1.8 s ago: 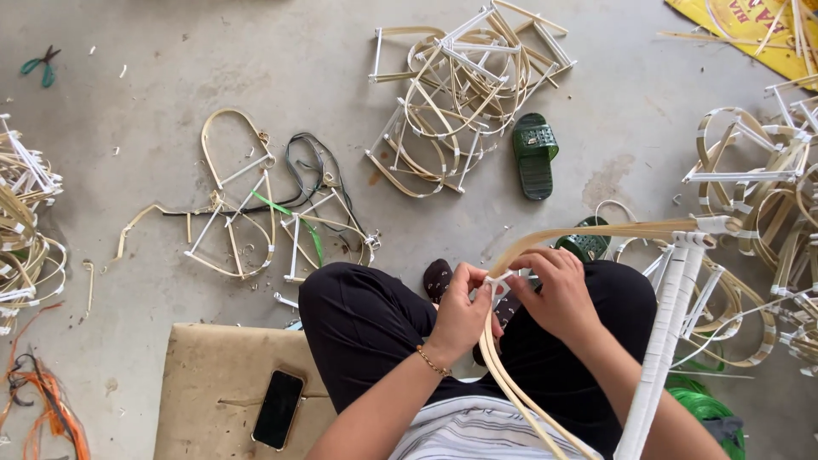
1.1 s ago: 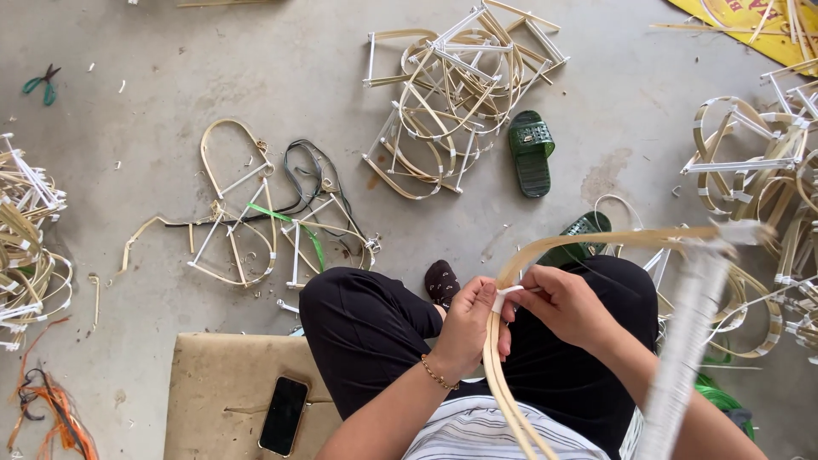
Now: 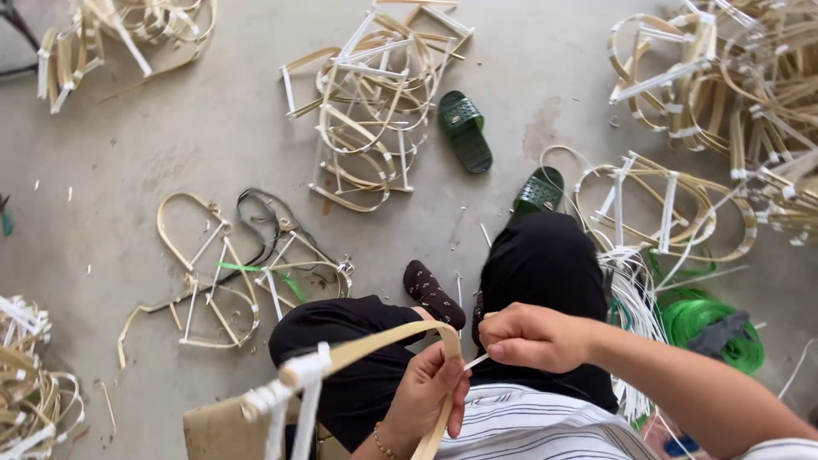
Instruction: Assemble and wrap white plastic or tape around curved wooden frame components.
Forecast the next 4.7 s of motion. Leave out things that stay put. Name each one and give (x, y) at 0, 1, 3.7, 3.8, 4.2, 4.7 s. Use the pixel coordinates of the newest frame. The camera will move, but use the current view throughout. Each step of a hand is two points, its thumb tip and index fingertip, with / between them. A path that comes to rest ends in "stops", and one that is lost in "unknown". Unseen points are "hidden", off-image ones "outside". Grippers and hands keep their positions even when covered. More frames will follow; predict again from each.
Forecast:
curved wooden frame with white-wrapped crossbars: (364, 377) (439, 269) (525, 379) (525, 379) (525, 379) (498, 291)
short white plastic strip: (477, 362) (552, 234) hidden hidden hidden hidden
teal-handled scissors: hidden (581, 301) (649, 394) stops
left hand: (453, 359)/(464, 374) (501, 276)/(503, 252) outside outside (426, 365)/(416, 371) (424, 269)/(404, 242)
right hand: (491, 349)/(515, 351) (584, 305)/(601, 287) unknown

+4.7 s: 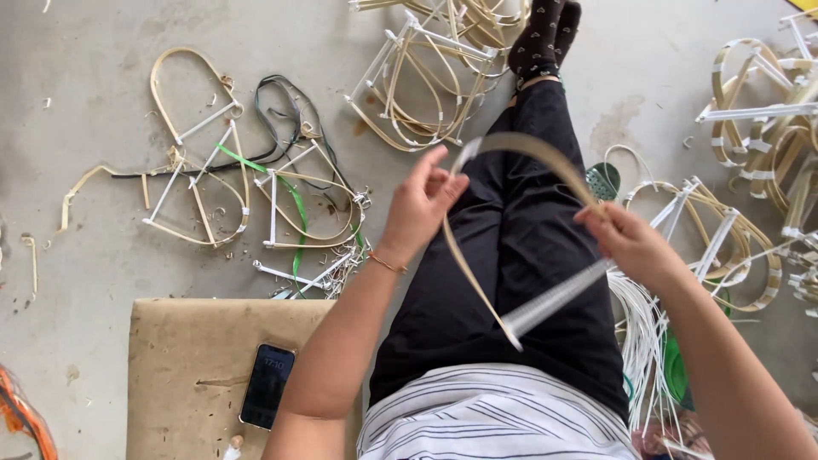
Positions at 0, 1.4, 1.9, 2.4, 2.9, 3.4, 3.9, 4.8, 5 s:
curved wooden frame with white-wrapped crossbars: (524, 230) (583, 183) (538, 248) (510, 288) (518, 350) (525, 340) (594, 337) (509, 327) (518, 352)
red-handled pruning shears: (545, 302) (545, 302) (545, 302) (545, 302) (545, 302) (545, 302) (545, 302) (645, 373) (645, 366)
left hand: (462, 181)/(444, 150) (479, 246)/(487, 237) (568, 357)/(575, 322) (612, 322)/(621, 313) (602, 373)/(594, 358) (587, 371)/(583, 361) (552, 327)/(572, 287) (549, 286)/(556, 267) (556, 305)/(572, 280)
right hand: (590, 221)/(578, 224) (647, 261)/(634, 233) unknown

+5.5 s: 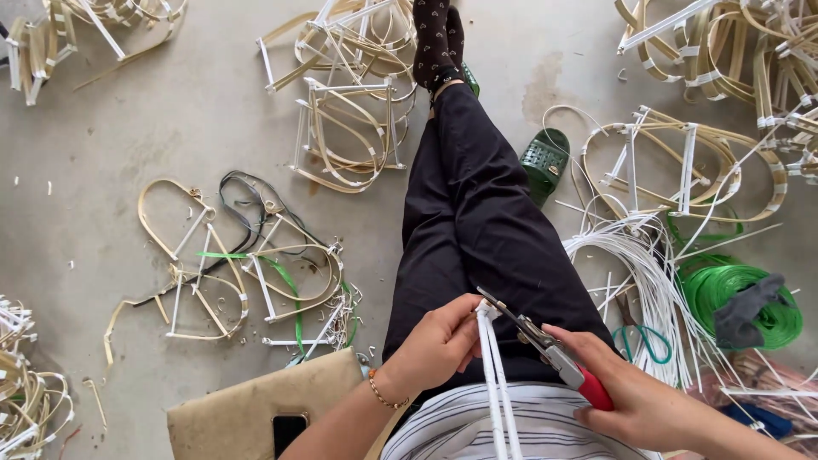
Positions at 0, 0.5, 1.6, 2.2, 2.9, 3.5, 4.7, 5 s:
curved wooden frame with white-wrapped crossbars: (492, 390) (450, 387) (463, 376) (444, 377) (457, 378) (490, 382) (447, 369) (442, 378)
red-handled pruning shears: (552, 353) (535, 324) (551, 272) (546, 325) (542, 322) (536, 335) (536, 322) (523, 324)
left hand: (482, 319)/(498, 316) (480, 314)/(495, 313) (471, 290)/(488, 291) (463, 302)/(482, 293) (465, 305)/(484, 288) (471, 311)/(485, 302) (474, 298)/(488, 298) (471, 304)/(485, 301)
right hand: (579, 416)/(543, 326) (550, 367)/(540, 335) (545, 324)/(532, 289) (550, 359)/(549, 331) (558, 377)/(532, 311) (556, 387)/(529, 309) (549, 362)/(541, 308) (544, 357)/(535, 312)

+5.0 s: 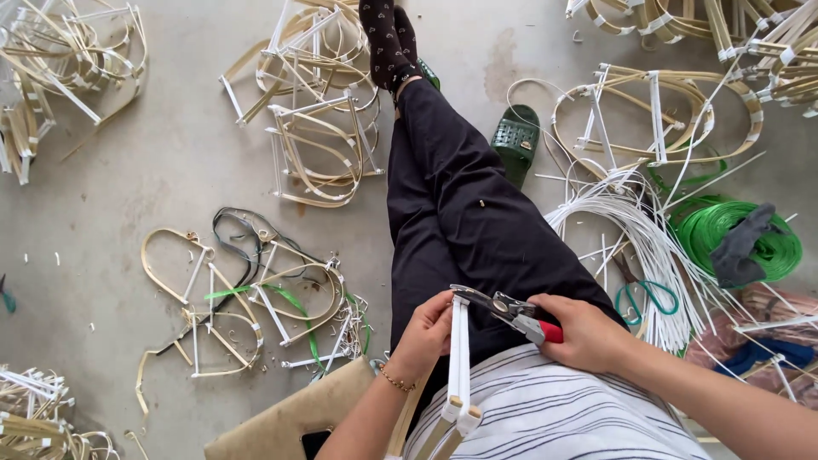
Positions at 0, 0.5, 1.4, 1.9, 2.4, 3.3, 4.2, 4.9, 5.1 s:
curved wooden frame with white-wrapped crossbars: (447, 383) (414, 317) (468, 274) (472, 257) stops
teal-handled scissors: (639, 291) (639, 291) (639, 291) (639, 291) (639, 291) (649, 314) (581, 320) (627, 300) (642, 293)
red-handled pruning shears: (514, 314) (591, 241) (613, 313) (613, 313) (613, 313) (613, 313) hidden hidden hidden
long white plastic strip: hidden hidden (610, 153) (554, 161) (524, 239) (470, 198) (470, 212) (548, 262) (524, 250)
left hand: (458, 306)/(471, 300) (399, 266)/(404, 255) (514, 355)/(514, 333) (513, 287)/(506, 246) (409, 298)/(423, 296) (414, 297)/(427, 282) (504, 240)/(512, 237) (534, 274)/(534, 276) (450, 278)/(463, 281)
right hand: (540, 344)/(523, 300) (589, 279)/(581, 259) (597, 196)/(609, 176) (584, 202)/(576, 202) (620, 219)/(621, 202) (660, 318)/(665, 300) (553, 322)/(553, 286) (596, 260)/(589, 235) (604, 231)/(599, 226)

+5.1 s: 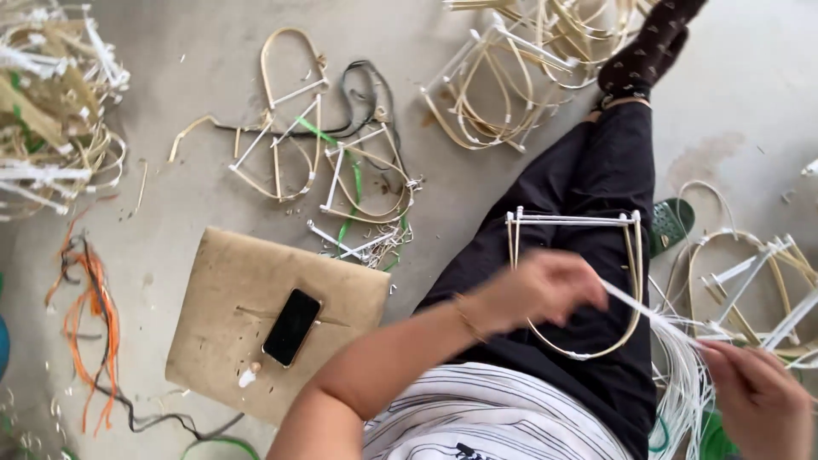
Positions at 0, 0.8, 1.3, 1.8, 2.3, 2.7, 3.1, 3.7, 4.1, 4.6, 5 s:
curved wooden frame with white-wrapped crossbars: (575, 279) (588, 275) (668, 313) (641, 323) (606, 325) (602, 328) (614, 331) (610, 330) (609, 327) (605, 327) (618, 336)
long white plastic strip: (645, 310) outside outside (779, 309) (714, 308) (719, 323) outside outside (687, 455) (685, 452) (700, 315)
left hand: (584, 282)/(591, 294) (600, 367)/(588, 343) (625, 299)/(623, 310) (617, 263)/(637, 301) (599, 279)/(612, 277) (605, 335)/(617, 308) (606, 330)/(606, 308) (615, 338)/(628, 304) (613, 338)/(632, 304) (608, 337)/(620, 306) (607, 332)/(627, 322)
right hand: (711, 351)/(709, 343) outside (789, 316)/(780, 303) (728, 311)/(714, 300) (672, 312)/(656, 302) (671, 325)/(663, 313) (622, 374)/(641, 383) (601, 351)/(615, 364) (601, 348)/(617, 354) (599, 347)/(615, 356) (635, 330)/(636, 330)

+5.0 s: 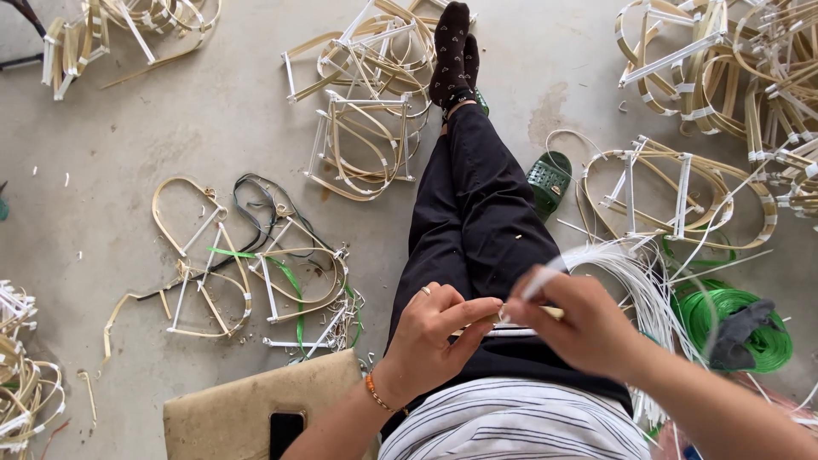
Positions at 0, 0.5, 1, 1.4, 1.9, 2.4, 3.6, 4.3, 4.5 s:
curved wooden frame with white-wrapped crossbars: (511, 319) (525, 332) (509, 313) (502, 319) (514, 327) (511, 316) (503, 313) (513, 319) (526, 317)
long white plastic strip: (550, 272) (508, 241) (487, 323) (544, 332) (521, 287) (523, 260) (525, 246) (538, 293) (536, 285)
left hand: (490, 323)/(497, 307) (488, 345)/(491, 320) (481, 314)/(482, 299) (485, 331)/(489, 318) (486, 344)/(484, 309) (467, 324)/(469, 307) (472, 324)/(478, 306) (487, 339)/(488, 311) (474, 320)/(499, 303)
right hand: (511, 309)/(516, 308) (482, 321)/(485, 336) (490, 352)/(482, 346) (496, 324)/(509, 324) (468, 286)/(489, 307) (535, 253)/(536, 264) (525, 299)/(525, 298) (484, 281)/(487, 281) (477, 286)/(482, 290)

